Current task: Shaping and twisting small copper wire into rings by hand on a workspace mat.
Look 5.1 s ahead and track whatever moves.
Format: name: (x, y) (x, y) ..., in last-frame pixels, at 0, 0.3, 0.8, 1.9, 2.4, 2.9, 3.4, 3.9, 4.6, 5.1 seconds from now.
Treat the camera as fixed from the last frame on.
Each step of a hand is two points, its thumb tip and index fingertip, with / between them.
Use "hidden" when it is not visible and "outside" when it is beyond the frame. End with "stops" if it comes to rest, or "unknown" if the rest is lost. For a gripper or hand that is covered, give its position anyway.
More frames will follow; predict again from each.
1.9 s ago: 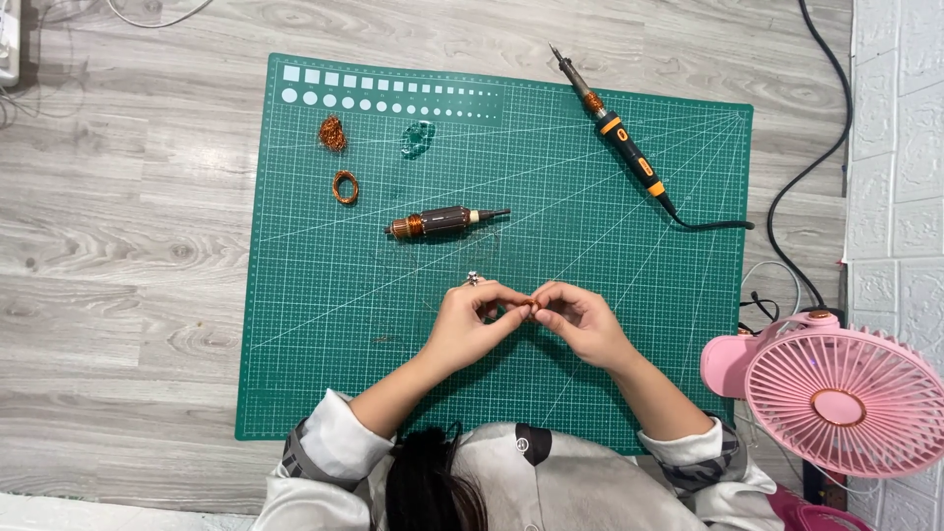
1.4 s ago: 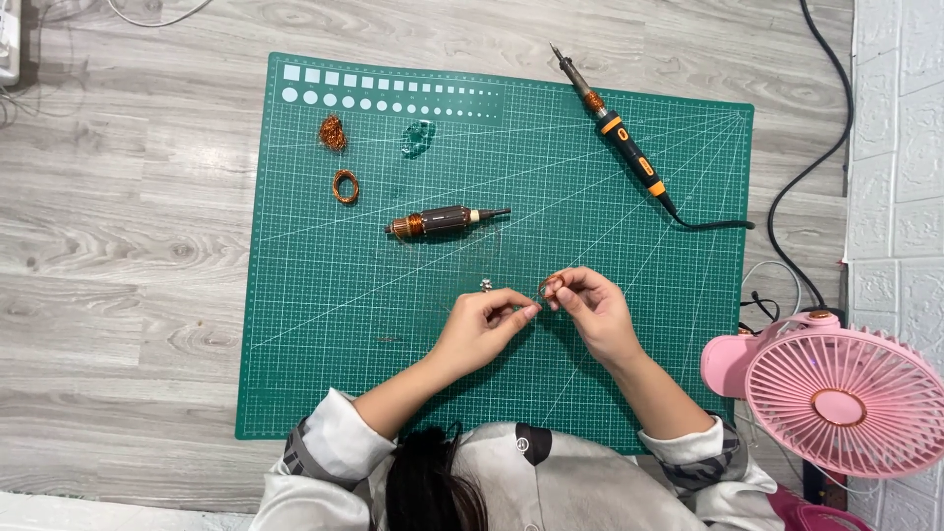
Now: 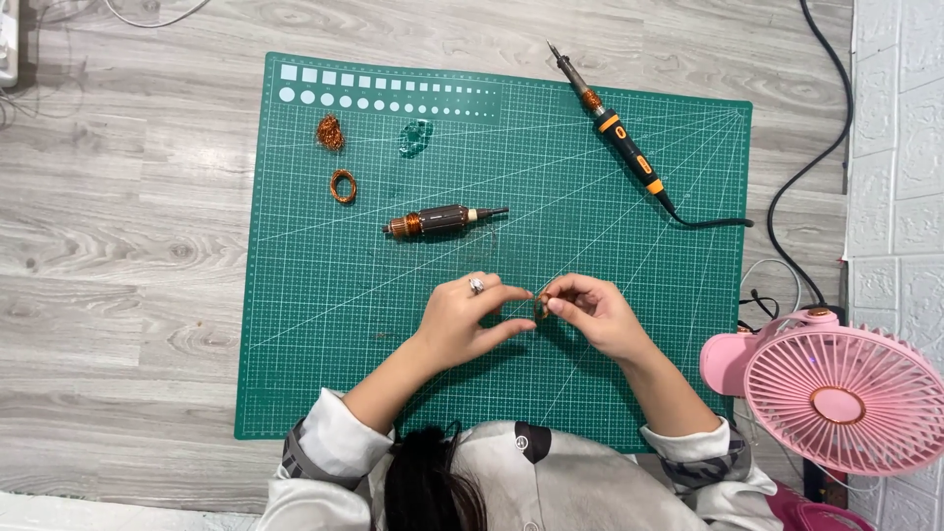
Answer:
small thin copper wire ring: (543, 304) (530, 310) (532, 314) (538, 336) (547, 296) (540, 296) (536, 300) (532, 299) (528, 305) (525, 303)
left hand: (530, 322)/(526, 298) (523, 309)/(521, 305) (524, 311)/(520, 316) (535, 343)/(529, 320) (545, 335)/(542, 324) (522, 298)/(535, 289) (533, 309)/(534, 291) (529, 313)/(532, 291) (521, 307)/(526, 296) (519, 301)/(521, 291)
right hand: (549, 304)/(542, 302) (535, 314)/(530, 310) (538, 316)/(532, 328) (541, 322)/(544, 342) (555, 291)/(544, 301) (551, 293)/(540, 304) (545, 297)/(536, 307) (536, 305)/(535, 310) (533, 307)/(532, 312) (521, 319)/(523, 312)

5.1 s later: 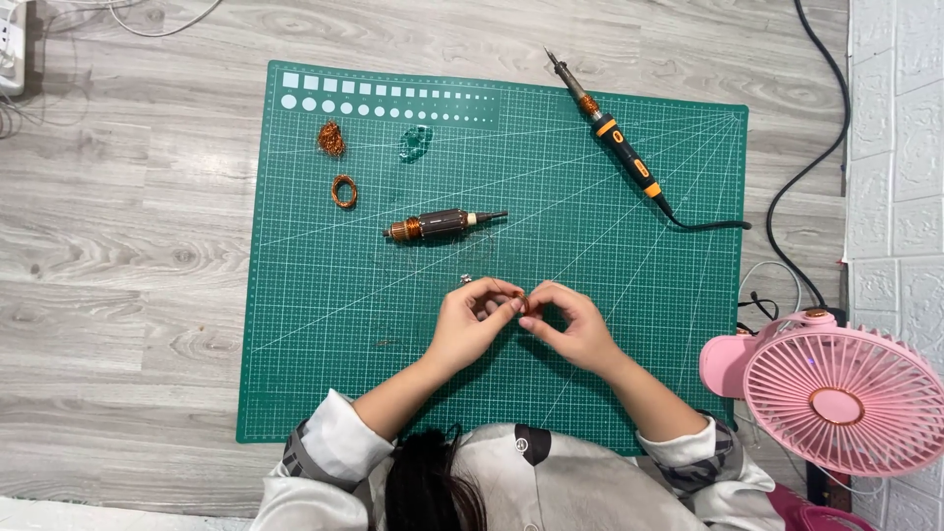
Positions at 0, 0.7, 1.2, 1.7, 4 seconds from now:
small thin copper wire ring: (524, 305) (548, 284) (540, 274) (563, 261) (536, 271)
left hand: (518, 304)/(520, 293) (523, 304)/(525, 275) (450, 375)/(483, 341) (423, 298)/(400, 306) outside
right hand: (520, 321)/(522, 314) (553, 296)/(555, 297) (546, 287)/(546, 286) (571, 272)/(569, 270) (544, 277)/(539, 274)

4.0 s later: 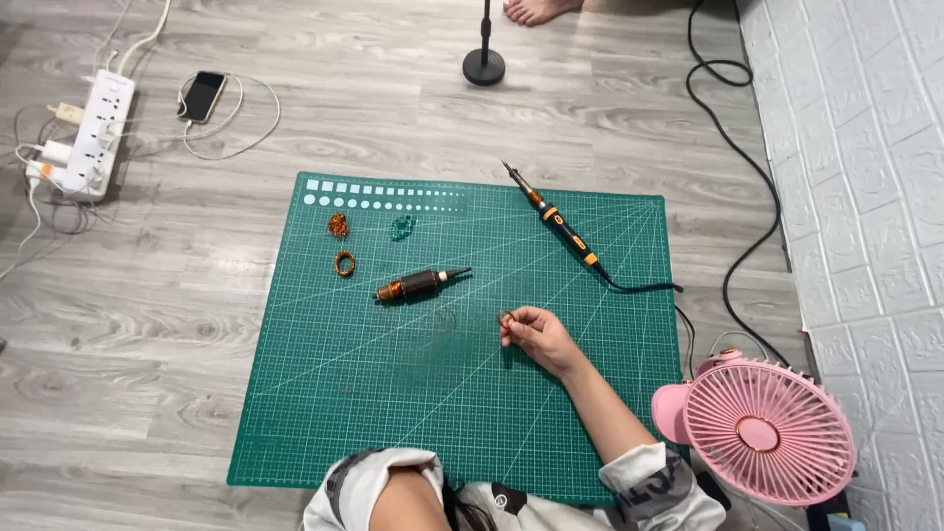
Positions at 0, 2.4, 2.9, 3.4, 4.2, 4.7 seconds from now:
small thin copper wire ring: (506, 319) (505, 320) (507, 320) (506, 307) (508, 296) (511, 299)
left hand: outside/(678, 505) (500, 317)/(500, 314) (499, 318)/(501, 315) (501, 307)/(502, 304) (501, 295)/(502, 289) (506, 300)/(506, 294)

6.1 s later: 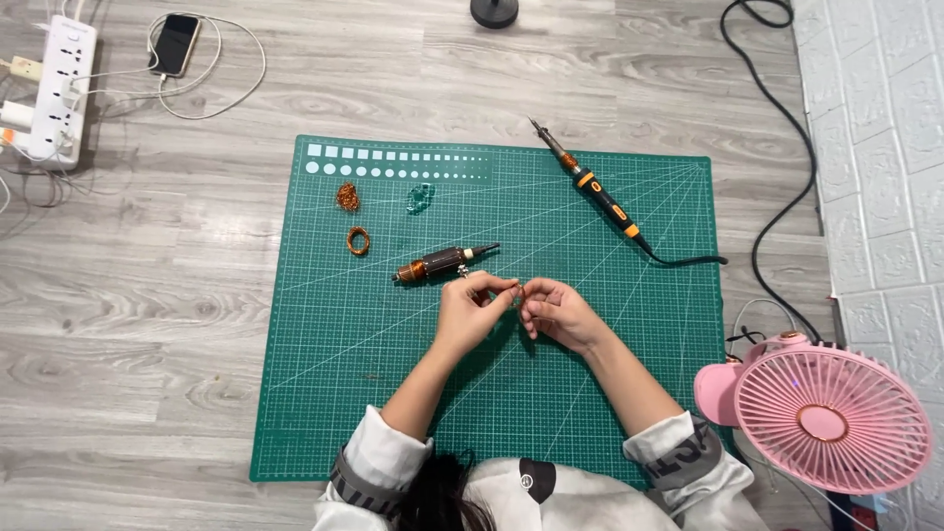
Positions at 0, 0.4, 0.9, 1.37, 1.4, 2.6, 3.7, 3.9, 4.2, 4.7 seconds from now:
left hand: (513, 294)/(515, 284) (512, 289)/(513, 280) (512, 290)/(513, 281) (518, 301)/(523, 286) (519, 301)/(522, 287) (511, 288)/(514, 299) (527, 293)/(526, 299) (523, 297)/(524, 301) (523, 305)/(522, 314) (517, 286)/(526, 298)
right hand: (530, 303)/(524, 291) (533, 299)/(528, 302) (535, 299)/(526, 293) (534, 299)/(527, 301) (534, 298)/(526, 301) (538, 290)/(523, 292) (538, 289)/(520, 290) (538, 288)/(523, 295) (528, 295)/(519, 305) (545, 285)/(527, 282)

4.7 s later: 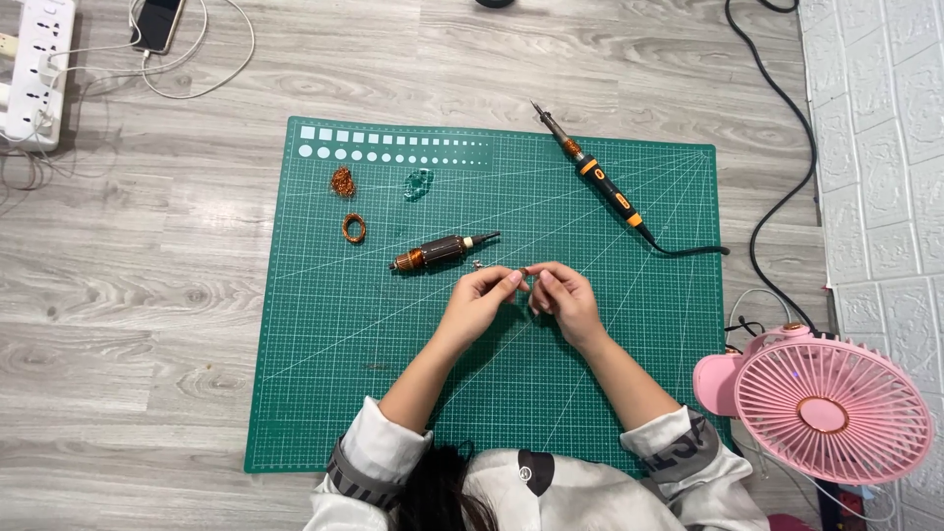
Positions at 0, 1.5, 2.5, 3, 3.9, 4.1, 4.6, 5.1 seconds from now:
small thin copper wire ring: (525, 277) (530, 282) (528, 297) (526, 286) (527, 289) (525, 288) (529, 284) (546, 268)
left hand: (518, 273)/(526, 286) (526, 280)/(533, 297) (524, 299)/(522, 295) (517, 278)/(514, 282) (518, 278)/(516, 282) (520, 280)/(520, 284) (521, 278)/(523, 284) (528, 314)/(527, 315)
right hand: (545, 272)/(527, 269) (535, 279)/(535, 283) (528, 295)/(535, 299) (537, 287)/(528, 283) (536, 297)/(533, 304) (531, 304)/(532, 300) (532, 294)/(533, 297) (551, 274)/(551, 277)

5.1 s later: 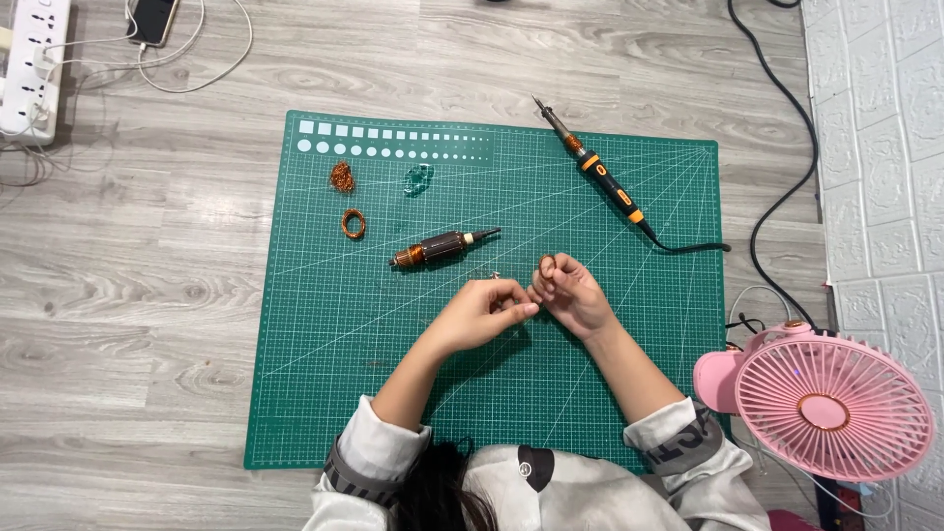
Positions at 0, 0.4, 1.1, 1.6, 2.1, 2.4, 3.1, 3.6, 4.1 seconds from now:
small thin copper wire ring: (547, 265) (541, 277) (533, 282) (543, 266) (534, 271) (534, 271) (539, 338) (299, 461) (306, 437)
motor armature with copper windings: (441, 245) (441, 245) (441, 245) (441, 245) (441, 245) (441, 245) (441, 245) (439, 245) (692, 158)
left hand: (529, 312)/(528, 313) (515, 289)/(515, 290) (518, 278)/(515, 256) (545, 285)/(535, 271) (532, 282)/(530, 271) (532, 282)/(530, 272) (539, 351)/(529, 351) (306, 484)/(300, 481) (312, 459)/(306, 459)
right hand: (552, 271)/(553, 275) (555, 279)/(555, 285) (547, 291)/(547, 293) (549, 269)/(554, 273) (542, 275)/(545, 278) (540, 274)/(544, 279) (542, 275)/(531, 283) (405, 270)/(387, 229) (650, 143)/(653, 114)

